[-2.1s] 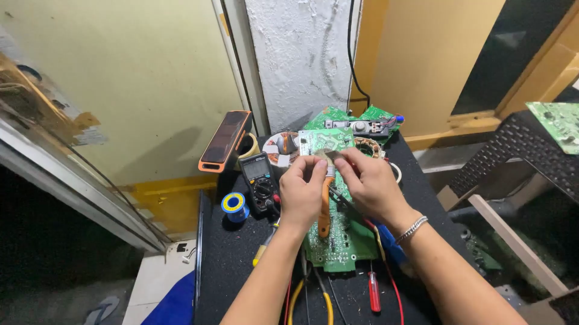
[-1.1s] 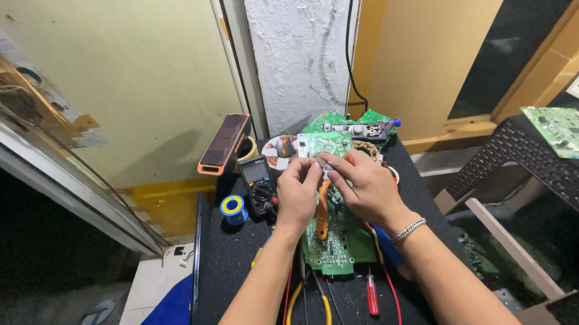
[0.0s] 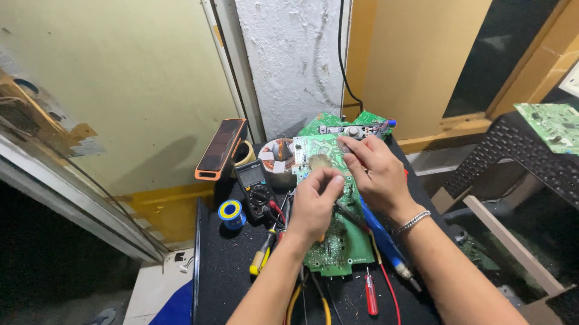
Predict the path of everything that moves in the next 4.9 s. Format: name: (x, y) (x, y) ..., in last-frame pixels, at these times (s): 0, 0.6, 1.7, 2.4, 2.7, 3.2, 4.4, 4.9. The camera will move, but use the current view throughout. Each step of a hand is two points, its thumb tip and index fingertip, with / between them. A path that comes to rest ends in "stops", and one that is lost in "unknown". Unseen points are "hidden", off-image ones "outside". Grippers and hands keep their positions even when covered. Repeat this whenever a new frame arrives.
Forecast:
left hand: (341, 178)/(346, 181) (314, 167)/(322, 169) (314, 167)/(321, 173) (312, 167)/(321, 173) (312, 166)/(321, 172) (308, 165)/(318, 172) (333, 175)/(336, 174) (321, 169)/(326, 167)
right hand: (346, 154)/(340, 139) (330, 172)/(321, 159) (329, 172)/(318, 157) (329, 172)/(318, 158) (328, 172)/(319, 157) (333, 164)/(324, 153) (341, 167)/(335, 170) (338, 166)/(346, 161)

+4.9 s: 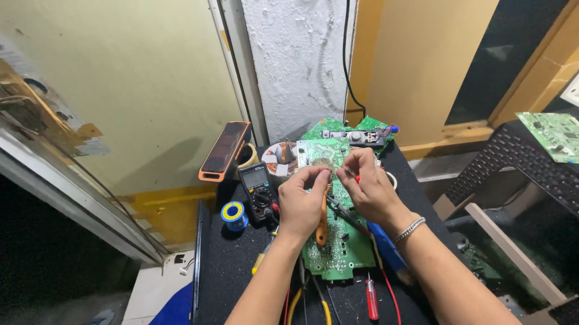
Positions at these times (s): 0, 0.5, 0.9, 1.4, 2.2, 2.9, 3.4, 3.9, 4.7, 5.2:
red utility knife: (359, 180) (364, 166) (358, 182) (361, 179) (367, 174) (363, 186) (366, 173) (363, 184) (365, 182) hidden
left hand: (325, 172)/(330, 171) (320, 171)/(328, 169) (325, 172)/(329, 171) (321, 173)/(327, 172) (318, 169)/(326, 172) (313, 169)/(321, 173) (312, 170)/(321, 174) (314, 171)/(323, 178) (320, 170)/(324, 170) (320, 169)/(326, 168)
right hand: (342, 170)/(349, 165) (347, 158)/(343, 159) (335, 171)/(329, 165) (336, 171)/(329, 169) (345, 160)/(337, 153) (331, 171)/(324, 164) (345, 161)/(338, 150) (330, 173)/(322, 161) (333, 172)/(327, 164) (339, 164)/(340, 159)

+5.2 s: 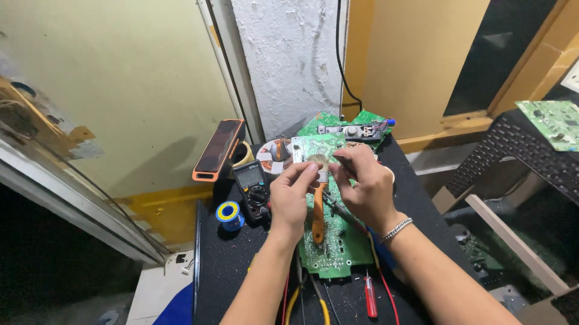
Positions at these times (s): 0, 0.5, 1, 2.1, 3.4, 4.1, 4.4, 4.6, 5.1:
left hand: (315, 166)/(321, 165) (323, 168)/(325, 164) (332, 171)/(332, 166) (323, 168)/(324, 166) (322, 166)/(325, 169) (313, 165)/(320, 172) stops
right hand: (333, 161)/(334, 155) (324, 173)/(321, 167) (337, 165)/(333, 164) (326, 168)/(316, 161) (338, 156)/(331, 148) (328, 169)/(317, 156) (326, 169)/(315, 154) (347, 153)/(338, 140) (326, 170)/(315, 156)

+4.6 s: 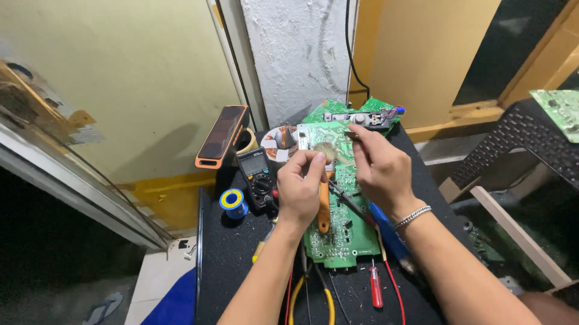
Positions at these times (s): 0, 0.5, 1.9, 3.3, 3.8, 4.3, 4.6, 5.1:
red utility knife: (377, 155) hidden hidden (376, 156) (372, 154) (370, 153) (399, 188) (399, 188)
left hand: (321, 153)/(332, 163) (319, 154)/(328, 164) (322, 154)/(333, 165) (332, 159)/(333, 161) (330, 159)/(333, 162) (316, 155)/(328, 164) (325, 154)/(330, 153) (331, 159)/(336, 157)
right hand: (357, 141)/(348, 126) (334, 157)/(323, 143) (343, 154)/(333, 137) (355, 142)/(345, 130) (344, 149)/(331, 139) (359, 149)/(364, 131) (330, 164)/(330, 142) (329, 165)/(326, 151)

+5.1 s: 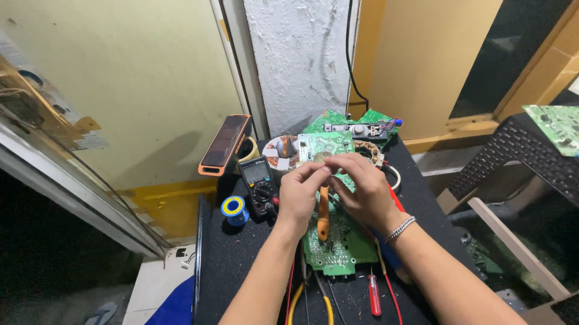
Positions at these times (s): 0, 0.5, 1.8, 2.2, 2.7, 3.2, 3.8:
left hand: (330, 168)/(335, 167) (329, 168)/(329, 164) (328, 168)/(332, 169) (326, 171)/(327, 171) (328, 165)/(329, 168) (322, 167)/(326, 169) (322, 168)/(324, 172)

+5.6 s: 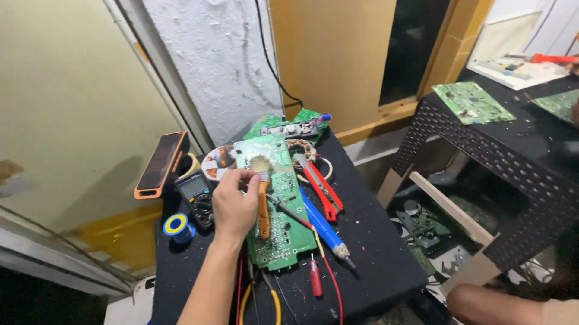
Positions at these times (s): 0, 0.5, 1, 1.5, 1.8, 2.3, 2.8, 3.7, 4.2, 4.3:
orange-handled paintbrush: (262, 195) (262, 195) (262, 195) (262, 195) (262, 195) (262, 195) (262, 195) (259, 203) (289, 163) (299, 164)
orange soldering iron: hidden hidden hidden hidden (387, 210) (421, 164) (280, 174) (280, 179) (324, 152) (331, 152)
left hand: (256, 178)/(256, 180) (257, 185)/(255, 186) (255, 185)/(253, 185) (251, 178)/(249, 178) (240, 177)/(241, 176) (228, 177)/(231, 181) (234, 178)/(234, 179) (220, 175)/(222, 177) (223, 177)/(226, 176) (233, 181)/(235, 178)

